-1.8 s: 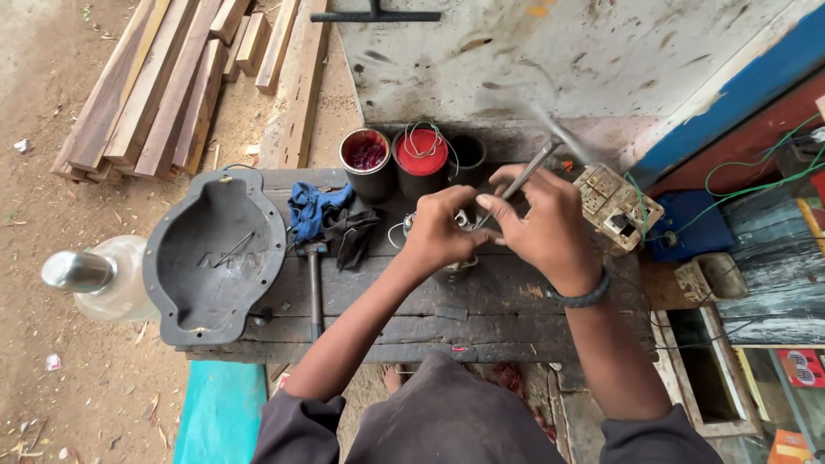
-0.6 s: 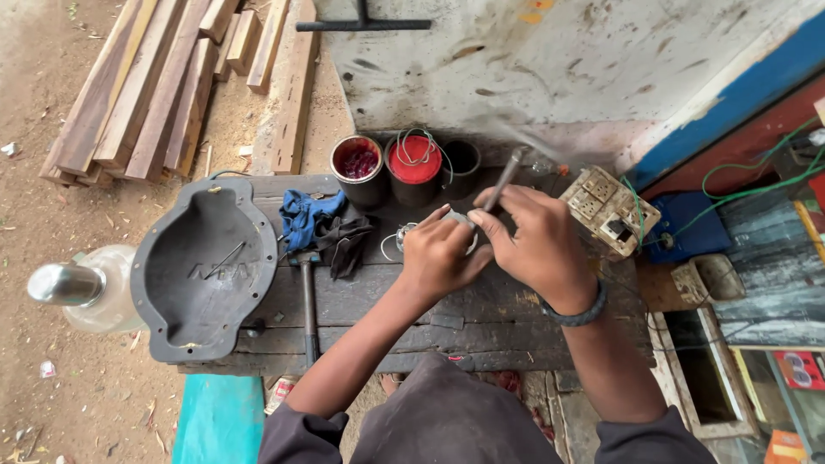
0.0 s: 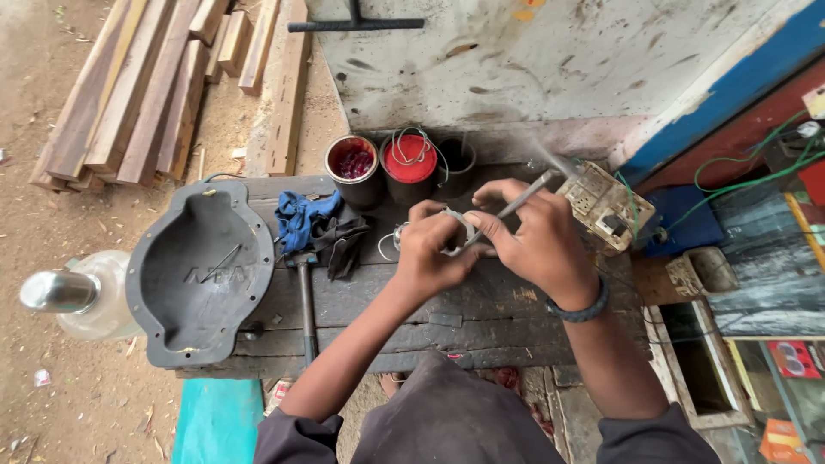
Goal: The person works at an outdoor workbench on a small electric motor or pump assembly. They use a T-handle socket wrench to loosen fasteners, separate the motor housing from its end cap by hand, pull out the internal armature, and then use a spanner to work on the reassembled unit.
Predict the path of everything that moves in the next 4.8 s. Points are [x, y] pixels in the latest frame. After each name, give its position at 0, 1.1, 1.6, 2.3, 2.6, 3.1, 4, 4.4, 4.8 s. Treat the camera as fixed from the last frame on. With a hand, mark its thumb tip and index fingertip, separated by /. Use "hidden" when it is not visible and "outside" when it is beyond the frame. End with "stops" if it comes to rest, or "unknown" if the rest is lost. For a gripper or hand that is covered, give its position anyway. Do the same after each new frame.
steel T-handle socket wrench: [516, 205] [517, 179] [522, 194] [559, 357] [560, 383] [551, 329] [528, 336] [535, 318] [532, 279]
long thin steel bolt: hidden hidden hidden hidden [213, 267] [227, 280] stops
left hand: [480, 249]/[467, 238] [493, 242]/[478, 231] [458, 268]/[453, 245] [301, 209]/[295, 206] [215, 273]/[211, 271] [365, 274]/[354, 261] [430, 248]/[414, 230] [419, 243]/[407, 226] [420, 243]/[417, 230]
right hand: [468, 217]/[480, 199] [476, 212]/[496, 185] [510, 201]/[501, 195] [553, 337]/[548, 334] [555, 369]/[554, 362] [546, 334]/[544, 329] [527, 335]/[529, 341] [532, 315]/[531, 301] [565, 244]/[558, 241]

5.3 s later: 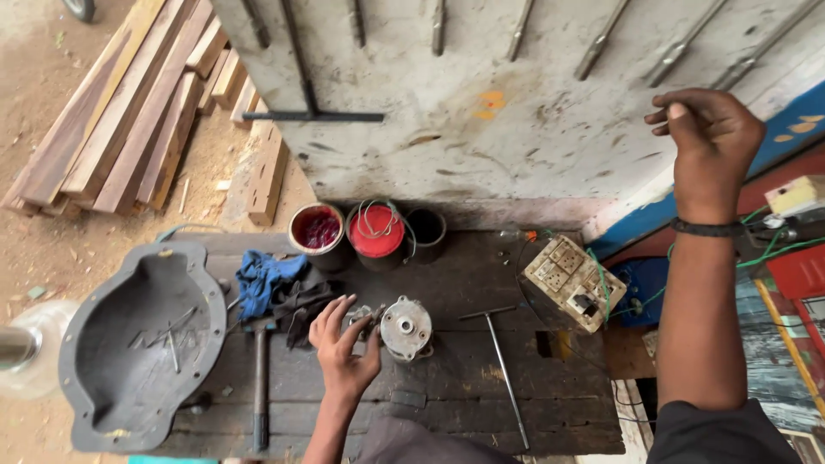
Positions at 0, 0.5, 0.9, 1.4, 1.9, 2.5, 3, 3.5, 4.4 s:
cylindrical metal motor housing with end cap: [406, 327] [406, 327] [396, 331] [394, 329] [391, 331] [383, 331] [377, 331] [364, 332] [325, 350]
left hand: [375, 330]/[370, 317] [377, 342]/[371, 316] [374, 339]/[362, 322] [382, 344]/[361, 318] [382, 354]/[361, 324] [375, 328]/[371, 312] [375, 331]/[369, 310] [373, 331]/[366, 320] [382, 345]/[352, 309]
right hand: [672, 112]/[665, 107] [487, 254]/[481, 248] [397, 312]/[388, 298] [400, 308]/[390, 298] [400, 309]/[390, 299] [400, 307]/[390, 296] [400, 307]/[389, 296] [393, 312]/[385, 299] [376, 325]/[375, 311]

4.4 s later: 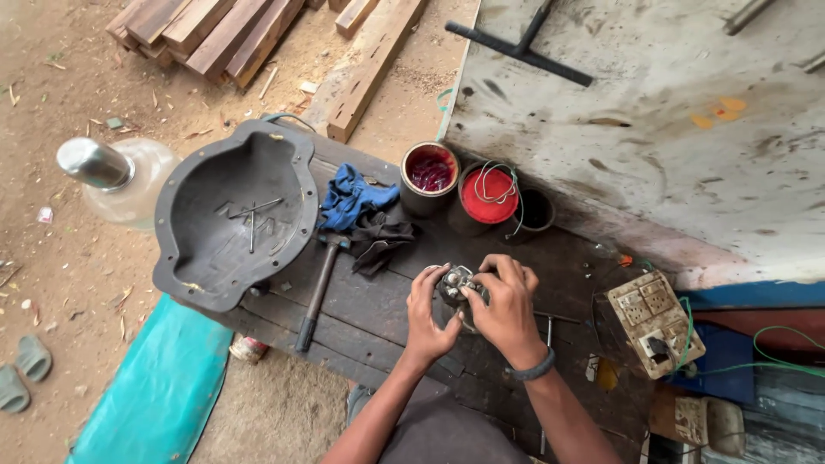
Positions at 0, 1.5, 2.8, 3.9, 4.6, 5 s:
small metal nut: [464, 289] [468, 291] [466, 290] hidden hidden [249, 209]
left hand: [462, 316]/[446, 269] [466, 322]/[448, 268] [464, 326]/[447, 269] [460, 332]/[452, 281] [472, 326]/[448, 263] [475, 322]/[453, 260]
right hand: [467, 295]/[472, 282] [473, 302]/[471, 289] [470, 307]/[465, 291] [360, 277]/[371, 263] [515, 255]/[522, 238] [493, 273]/[486, 265]

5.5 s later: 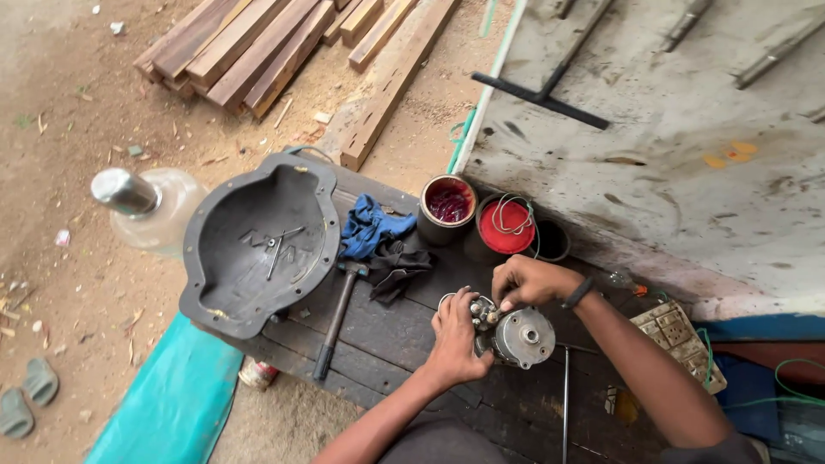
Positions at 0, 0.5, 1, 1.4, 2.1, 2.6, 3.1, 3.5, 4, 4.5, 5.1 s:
left hand: [491, 351]/[473, 291] [490, 358]/[472, 293] [499, 364]/[472, 291] [500, 365]/[471, 289] [494, 357]/[473, 289] [491, 354]/[470, 287] [490, 350]/[473, 290] [485, 344]/[467, 295] [475, 339]/[477, 285] [471, 330]/[483, 293] [472, 329]/[484, 292]
right hand: [507, 314]/[497, 305] [505, 312]/[497, 307] [500, 317]/[491, 304] [497, 316]/[487, 302] [500, 313]/[475, 294] [486, 320]/[471, 297] [495, 317]/[485, 304] [516, 311]/[512, 295] [500, 364]/[531, 280] [499, 358]/[549, 289] [497, 346]/[548, 292]

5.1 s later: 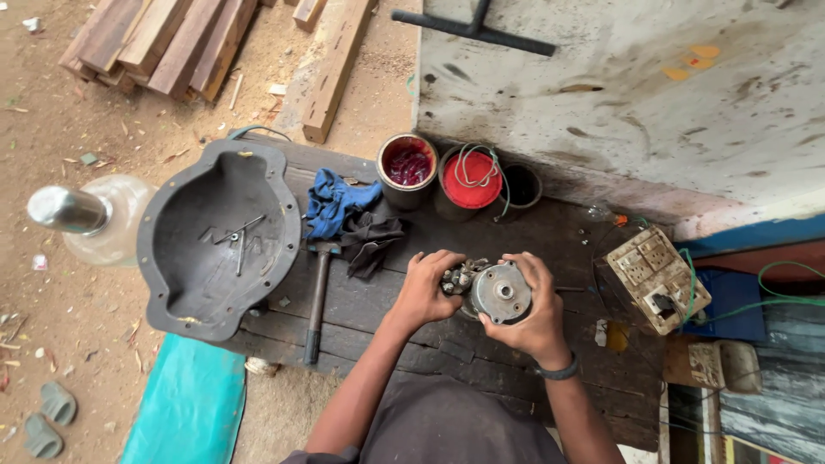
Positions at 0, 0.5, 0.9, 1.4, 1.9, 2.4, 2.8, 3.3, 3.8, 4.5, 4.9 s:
cylindrical metal motor housing with end cap: [500, 294] [502, 298] [507, 294] [505, 297] [507, 293] [503, 299] [549, 319] [668, 339] [560, 334] [503, 358] [497, 362]
left hand: [457, 301]/[465, 261] [456, 302]/[465, 262] [460, 299]/[469, 262] [460, 299]/[468, 263] [460, 303]/[466, 264] [459, 303]/[465, 264] [457, 305]/[464, 266] [466, 327]/[460, 253] [555, 392]/[540, 295] [518, 399]/[480, 338] [516, 397]/[472, 337]
right hand: [483, 316]/[526, 253] [489, 324]/[521, 257] [493, 318]/[539, 258] [489, 322]/[536, 262] [490, 320]/[542, 259] [490, 325]/[541, 263] [549, 350]/[651, 295] [730, 396]/[752, 306] [626, 333]/[593, 286] [540, 325]/[508, 312] [531, 323]/[500, 314]

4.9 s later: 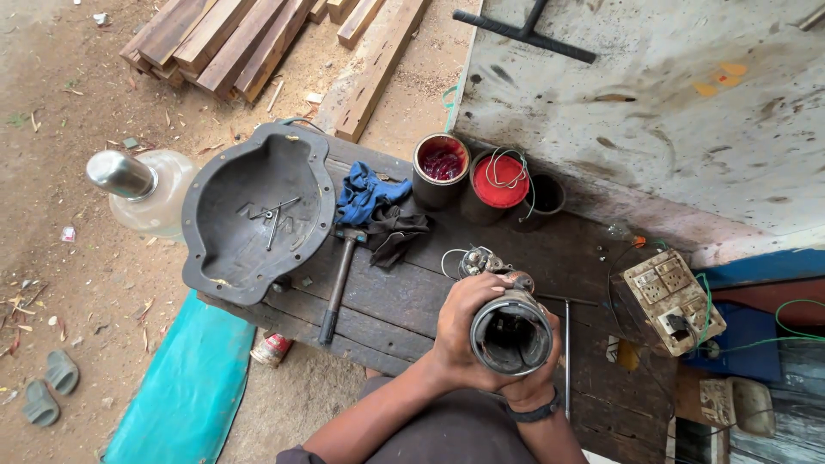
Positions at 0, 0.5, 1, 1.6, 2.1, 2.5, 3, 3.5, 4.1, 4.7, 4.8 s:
cylindrical metal motor housing with end cap: [512, 334] [507, 312] [435, 300] [388, 303] [439, 306] [453, 301] [361, 268] [250, 194] [265, 212] [279, 202] [279, 202]
left hand: [532, 355]/[498, 288] [519, 343]/[492, 277] [449, 338]/[434, 284] [356, 307]/[400, 297] [396, 290]/[448, 306] [450, 336]/[444, 289] [382, 287]/[350, 247] [269, 215]/[234, 200] [274, 227]/[245, 216] [444, 264]/[435, 219] [473, 280]/[473, 222]
right hand: [544, 308]/[515, 296] [531, 301]/[501, 292] [478, 302]/[438, 303] [442, 344]/[426, 348] [494, 346]/[468, 345] [464, 362]/[453, 306] [419, 342]/[417, 292] [419, 343]/[427, 315] [429, 347]/[445, 321] [520, 301]/[539, 277] [507, 298]/[539, 261]

